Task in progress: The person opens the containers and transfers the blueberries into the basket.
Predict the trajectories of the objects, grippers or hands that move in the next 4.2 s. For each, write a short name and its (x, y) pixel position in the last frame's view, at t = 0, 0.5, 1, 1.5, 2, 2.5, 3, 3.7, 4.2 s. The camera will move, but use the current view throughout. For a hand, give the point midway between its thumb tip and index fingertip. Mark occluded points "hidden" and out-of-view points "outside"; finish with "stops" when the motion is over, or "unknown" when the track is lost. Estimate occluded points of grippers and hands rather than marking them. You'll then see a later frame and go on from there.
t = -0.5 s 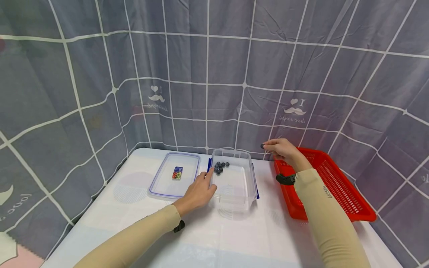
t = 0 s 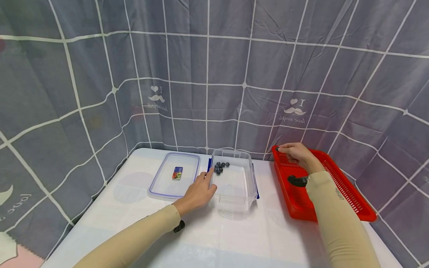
blueberry: (277, 147) (289, 156) (299, 167) (286, 168) stops
right hand: (277, 150) (288, 157) (300, 169) (301, 170) (283, 157) (268, 150) (253, 149) (232, 150) (224, 155)

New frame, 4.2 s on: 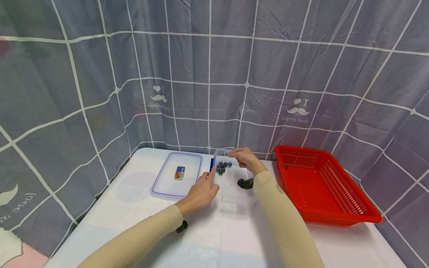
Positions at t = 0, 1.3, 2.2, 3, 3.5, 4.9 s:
right hand: (226, 155) (223, 164) (222, 170) stops

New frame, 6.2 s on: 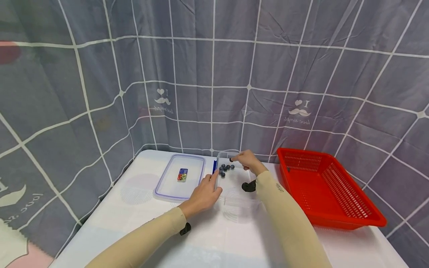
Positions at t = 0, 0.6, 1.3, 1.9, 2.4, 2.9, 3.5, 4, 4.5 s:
blueberry: (231, 159) (243, 153) (271, 151) (293, 161) (300, 170) (294, 184) hidden hidden hidden
right hand: (229, 160) (242, 153) (270, 152) (298, 163) (304, 172) (302, 170) (273, 156) (256, 153) (238, 155)

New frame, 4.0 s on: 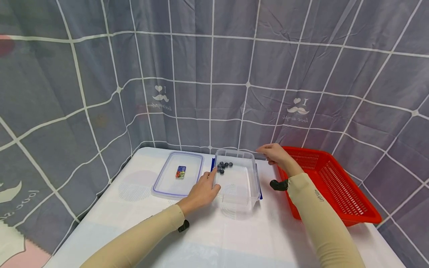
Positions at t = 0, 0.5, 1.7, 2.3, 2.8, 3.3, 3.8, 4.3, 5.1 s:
blueberry: hidden hidden hidden hidden hidden (223, 171) (225, 165) (231, 157) (262, 149)
right hand: (255, 151) (237, 153) (222, 167) (220, 171) (220, 172) (220, 172) (223, 167) (229, 158) (262, 152)

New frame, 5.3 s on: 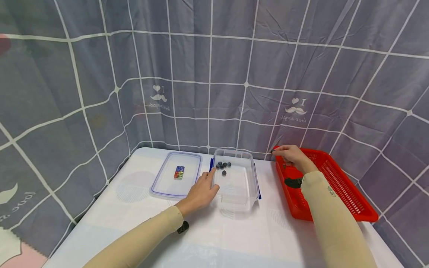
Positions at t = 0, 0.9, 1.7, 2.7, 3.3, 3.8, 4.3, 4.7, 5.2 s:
blueberry: (272, 151) (303, 169) (301, 180) stops
right hand: (272, 154) (303, 172) (292, 160) (252, 149) (233, 153) (227, 158) (224, 164) (225, 168) (223, 171)

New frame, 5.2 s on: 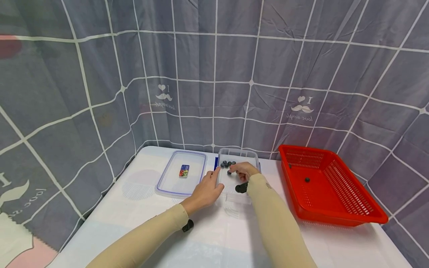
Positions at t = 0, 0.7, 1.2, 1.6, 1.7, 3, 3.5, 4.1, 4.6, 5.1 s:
blueberry: (229, 173) (229, 173) (229, 172) (230, 170) (230, 169) (244, 150) (260, 147) (280, 149) (295, 157) (306, 168)
right hand: (227, 170) (227, 172) (227, 172) (230, 170) (229, 170) (242, 150) (259, 148) (280, 150) (295, 157) (306, 171)

